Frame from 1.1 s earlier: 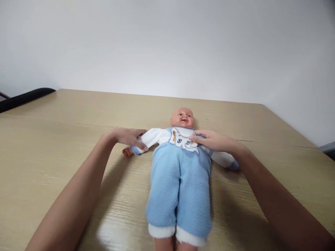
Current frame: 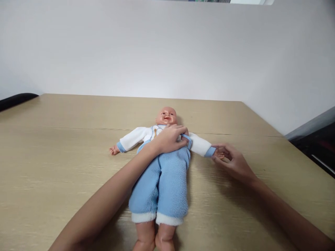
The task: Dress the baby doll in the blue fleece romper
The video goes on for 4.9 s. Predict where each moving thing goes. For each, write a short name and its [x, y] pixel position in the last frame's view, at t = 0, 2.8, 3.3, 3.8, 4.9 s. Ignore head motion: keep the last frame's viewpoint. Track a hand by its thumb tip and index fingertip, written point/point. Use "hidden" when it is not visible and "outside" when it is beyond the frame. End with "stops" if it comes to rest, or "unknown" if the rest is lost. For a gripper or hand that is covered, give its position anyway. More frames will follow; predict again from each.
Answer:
left hand: [186, 141]/[187, 139] [177, 126]/[176, 124] [176, 128]/[177, 126] [177, 129]/[177, 126] [165, 123]/[165, 123]

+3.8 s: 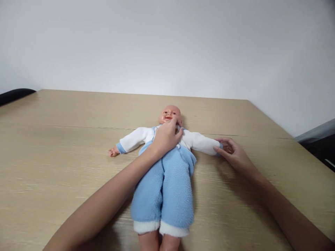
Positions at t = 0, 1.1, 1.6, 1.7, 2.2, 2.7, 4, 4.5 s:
blue fleece romper: [164, 173] [165, 173] [165, 173] [166, 173] [172, 174] [171, 173] [168, 175] [168, 175]
left hand: [181, 129]/[181, 126] [169, 123]/[168, 123] [145, 147]/[146, 149] [146, 146]/[146, 150] [148, 143]/[148, 147] [149, 147]/[148, 150] [153, 139]/[154, 135] [200, 154]/[202, 135]
right hand: [214, 147]/[216, 141] [193, 148]/[196, 155] [187, 153]/[191, 154] [189, 152]/[192, 155] [195, 145]/[196, 149] [192, 148]/[193, 149] [214, 157]/[216, 142] [217, 156]/[221, 146]

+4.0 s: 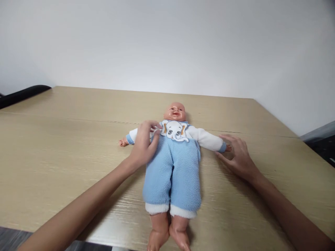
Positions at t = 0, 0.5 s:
left hand: [160, 131]/[161, 128] [203, 148]/[206, 131]

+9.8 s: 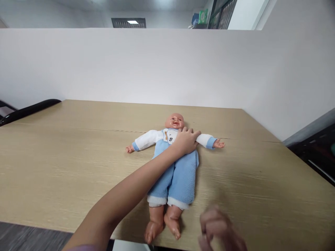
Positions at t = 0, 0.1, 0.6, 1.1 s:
left hand: [198, 141]/[199, 136] [199, 143]/[200, 138] [200, 146]/[200, 141] [163, 128]/[161, 125]
right hand: [204, 217]/[205, 224] [209, 178]/[210, 176] [205, 144]/[204, 141] [203, 148]/[203, 141]

